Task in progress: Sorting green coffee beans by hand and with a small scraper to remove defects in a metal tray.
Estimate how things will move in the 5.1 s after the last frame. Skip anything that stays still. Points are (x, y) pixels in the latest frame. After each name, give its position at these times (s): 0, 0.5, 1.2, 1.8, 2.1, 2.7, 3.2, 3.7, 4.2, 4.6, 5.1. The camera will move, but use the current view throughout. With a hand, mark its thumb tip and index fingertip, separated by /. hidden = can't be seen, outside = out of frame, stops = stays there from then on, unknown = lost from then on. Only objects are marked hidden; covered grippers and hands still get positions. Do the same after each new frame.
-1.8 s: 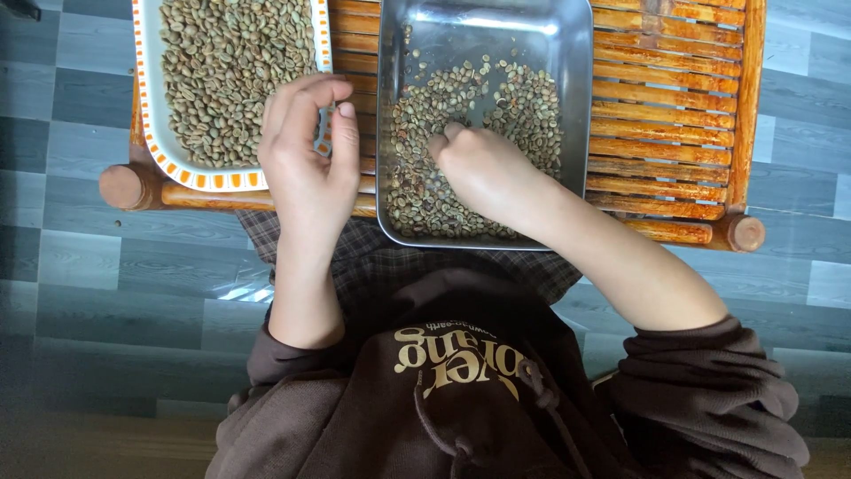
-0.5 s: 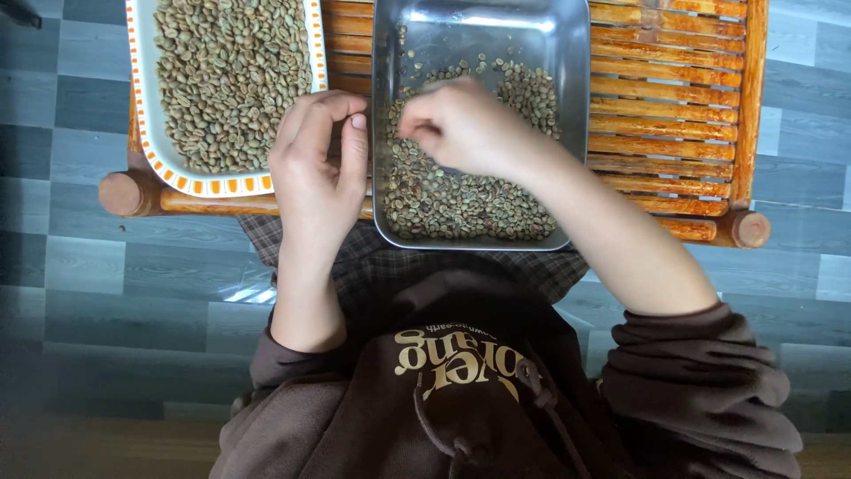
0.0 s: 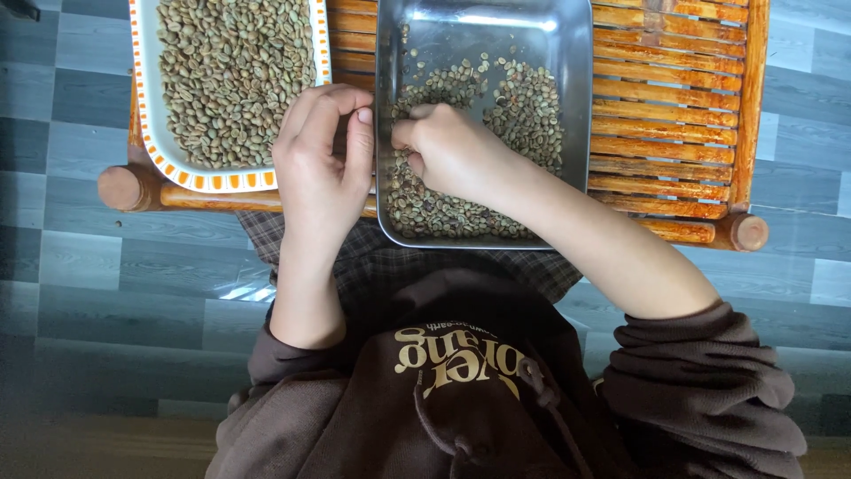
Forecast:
left hand: (364, 114)/(366, 105) (365, 113)/(368, 103) (367, 118)/(373, 108) (418, 141)/(423, 135) (291, 83)/(291, 65) (346, 99)/(347, 92) (364, 106)/(363, 101) (455, 167)/(468, 146) (457, 156)/(458, 149) (380, 115)/(382, 110) (373, 112)/(378, 109)
right hand: (421, 157)/(400, 152) (420, 159)/(416, 166) (426, 162)/(421, 167) (443, 141)/(434, 145) (472, 216)/(452, 216) (431, 163)/(417, 164) (428, 168)/(414, 163) (459, 142)/(459, 151) (467, 142)/(457, 152) (443, 170)/(412, 121) (470, 149)/(458, 145)

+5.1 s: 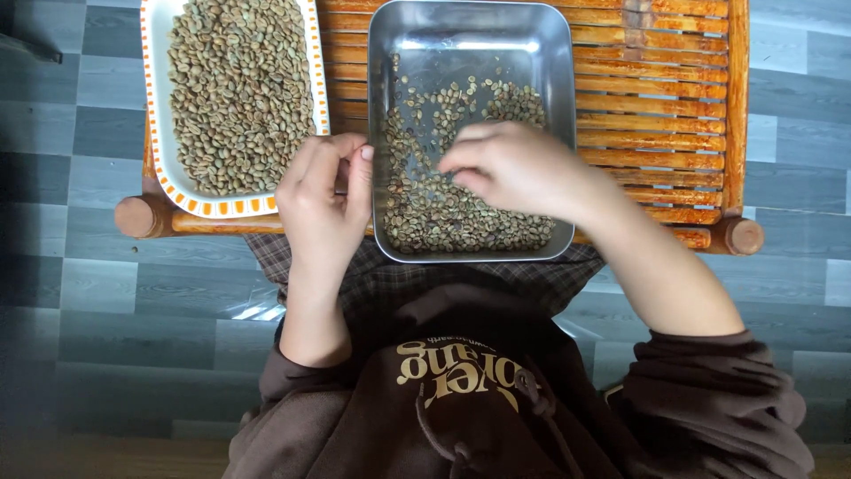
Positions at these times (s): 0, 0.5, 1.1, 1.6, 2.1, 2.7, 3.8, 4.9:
right hand: (458, 175)/(447, 172) (428, 193)/(410, 190) (423, 177)/(413, 182) (419, 179)/(409, 180) (425, 184)/(416, 186) (424, 151)/(418, 152) (414, 167)/(405, 166) (411, 155)/(418, 159)

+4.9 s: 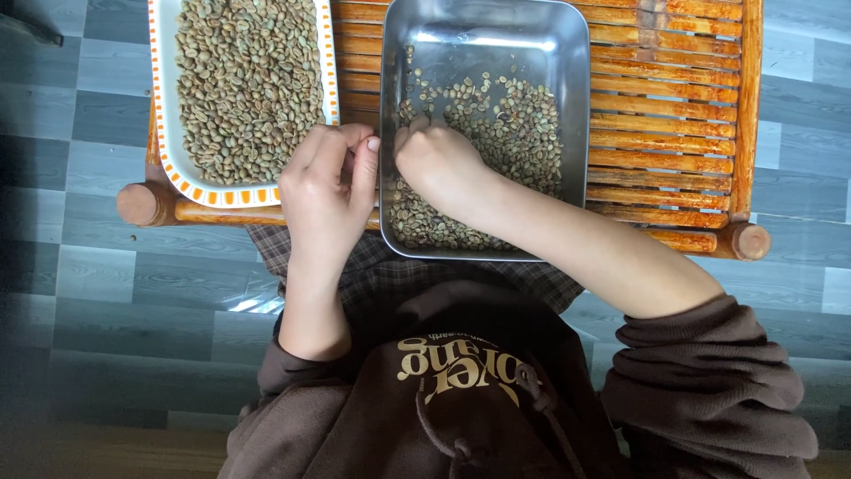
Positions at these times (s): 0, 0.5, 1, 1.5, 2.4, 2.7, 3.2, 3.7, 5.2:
left hand: (369, 136)/(371, 135) (366, 144)/(364, 140) (388, 144)/(388, 145) (385, 142)/(386, 144) (387, 146)/(389, 145) (387, 146)/(387, 147) (383, 147)/(383, 145) (366, 144)/(365, 142) (505, 229)/(539, 208)
right hand: (415, 147)/(423, 151) (457, 141)/(448, 143) (458, 166)/(448, 168) (452, 188)/(441, 182) (459, 189)/(454, 186) (444, 188)/(439, 187) (438, 192)/(432, 193) (448, 181)/(450, 188) (538, 261)/(535, 247)

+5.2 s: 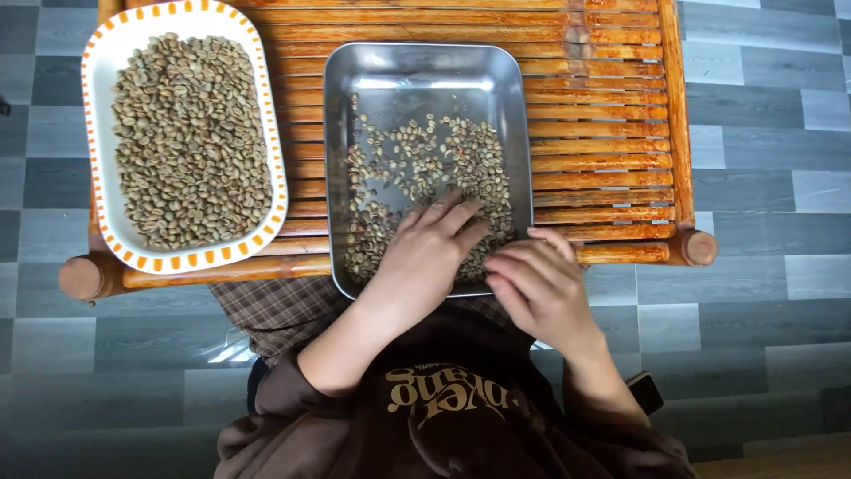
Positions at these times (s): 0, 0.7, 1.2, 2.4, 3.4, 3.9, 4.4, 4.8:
rectangular metal tray: (428, 168) (447, 179) (455, 176) stops
left hand: (456, 247)/(485, 224) (402, 211)/(409, 206) (390, 198)/(392, 197) (429, 239)/(434, 219) (395, 203)/(396, 199) (403, 211)/(402, 206) stops
right hand: (488, 274)/(485, 262) (529, 213)/(507, 194) (487, 256)/(467, 239) (470, 251)/(467, 238) (463, 227)/(448, 225) (458, 251)/(448, 244) (464, 230)/(450, 228) (439, 245)/(424, 242)

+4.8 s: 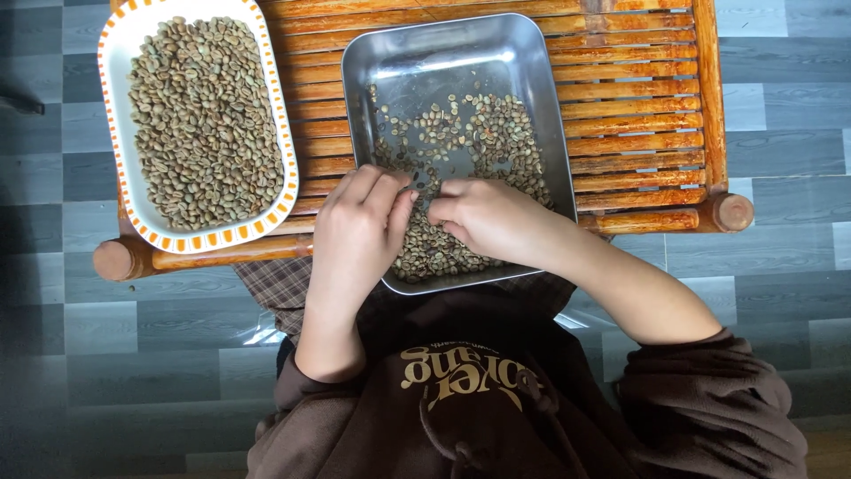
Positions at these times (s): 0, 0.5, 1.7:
left hand: (412, 190)/(406, 186) (376, 171)/(377, 172) (348, 163)/(340, 160)
right hand: (454, 224)/(438, 222) (514, 189)/(494, 190) (433, 106)/(402, 93)

